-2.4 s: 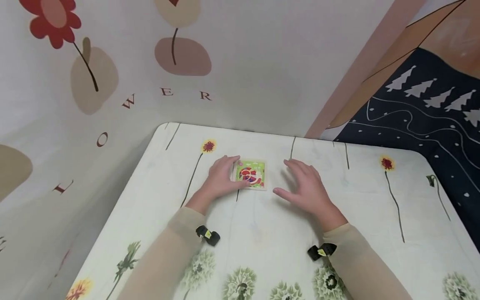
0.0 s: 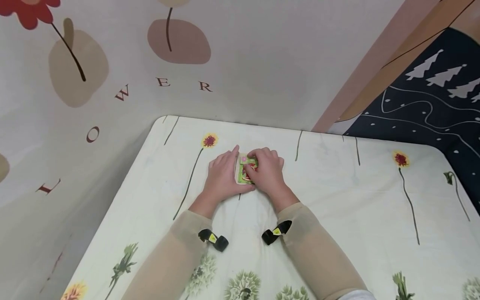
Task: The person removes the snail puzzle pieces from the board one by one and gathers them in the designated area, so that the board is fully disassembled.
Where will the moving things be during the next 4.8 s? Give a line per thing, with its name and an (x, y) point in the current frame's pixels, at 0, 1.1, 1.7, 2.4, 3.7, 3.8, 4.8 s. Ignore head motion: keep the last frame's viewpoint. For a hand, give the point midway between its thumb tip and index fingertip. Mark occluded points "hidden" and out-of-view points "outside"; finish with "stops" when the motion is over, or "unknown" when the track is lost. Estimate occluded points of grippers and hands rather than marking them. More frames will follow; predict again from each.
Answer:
green corner puzzle piece with pink flower: (247, 162) (249, 159) (272, 158) (281, 162) hidden hidden hidden
right hand: (240, 160) (242, 160) (264, 160) (274, 163) (259, 159) (256, 160) (248, 162)

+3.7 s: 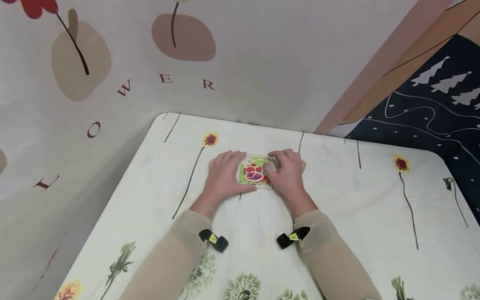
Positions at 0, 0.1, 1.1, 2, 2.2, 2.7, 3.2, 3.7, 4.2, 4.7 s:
right hand: (261, 160) (258, 160) (249, 162) stops

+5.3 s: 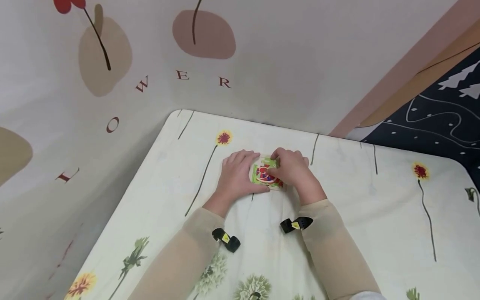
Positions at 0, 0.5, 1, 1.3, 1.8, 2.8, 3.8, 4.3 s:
green edge puzzle piece: (269, 163) (269, 162) (270, 162) (269, 161) (271, 161) (293, 158) (310, 166) (310, 166)
right hand: (263, 165) (264, 165) (264, 164) (265, 162) (265, 162) (288, 159) (308, 167) (306, 166)

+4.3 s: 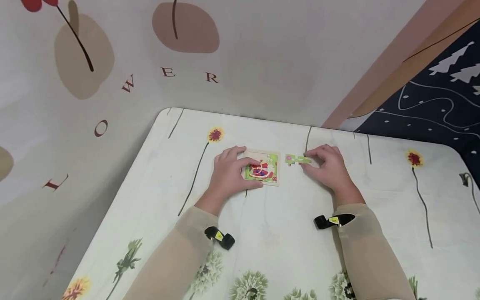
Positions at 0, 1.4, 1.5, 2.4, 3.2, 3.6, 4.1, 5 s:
right hand: (299, 160) (266, 162) (266, 162) (264, 162) stops

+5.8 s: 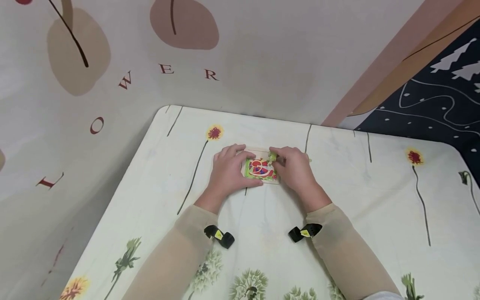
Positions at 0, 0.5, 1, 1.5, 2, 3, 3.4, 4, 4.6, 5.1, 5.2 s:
light green corner puzzle piece: (273, 157) (287, 151) (321, 154) (320, 158) stops
right hand: (265, 156) (277, 148) (313, 152) (314, 160) (311, 161) (283, 152) (251, 161) stops

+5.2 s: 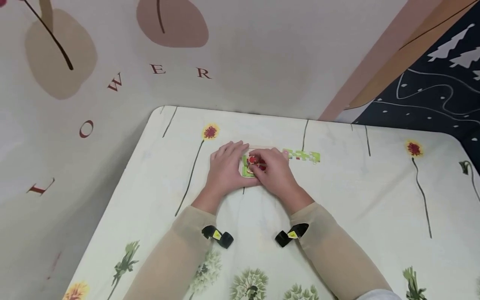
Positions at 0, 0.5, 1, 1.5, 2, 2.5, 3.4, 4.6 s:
green and red puzzle piece: (252, 159) (263, 157) (281, 159) (288, 165) (289, 165) (289, 164) hidden hidden
right hand: (244, 160) (258, 158) (274, 160) (283, 166) (284, 166) (285, 165) (254, 159) (249, 160)

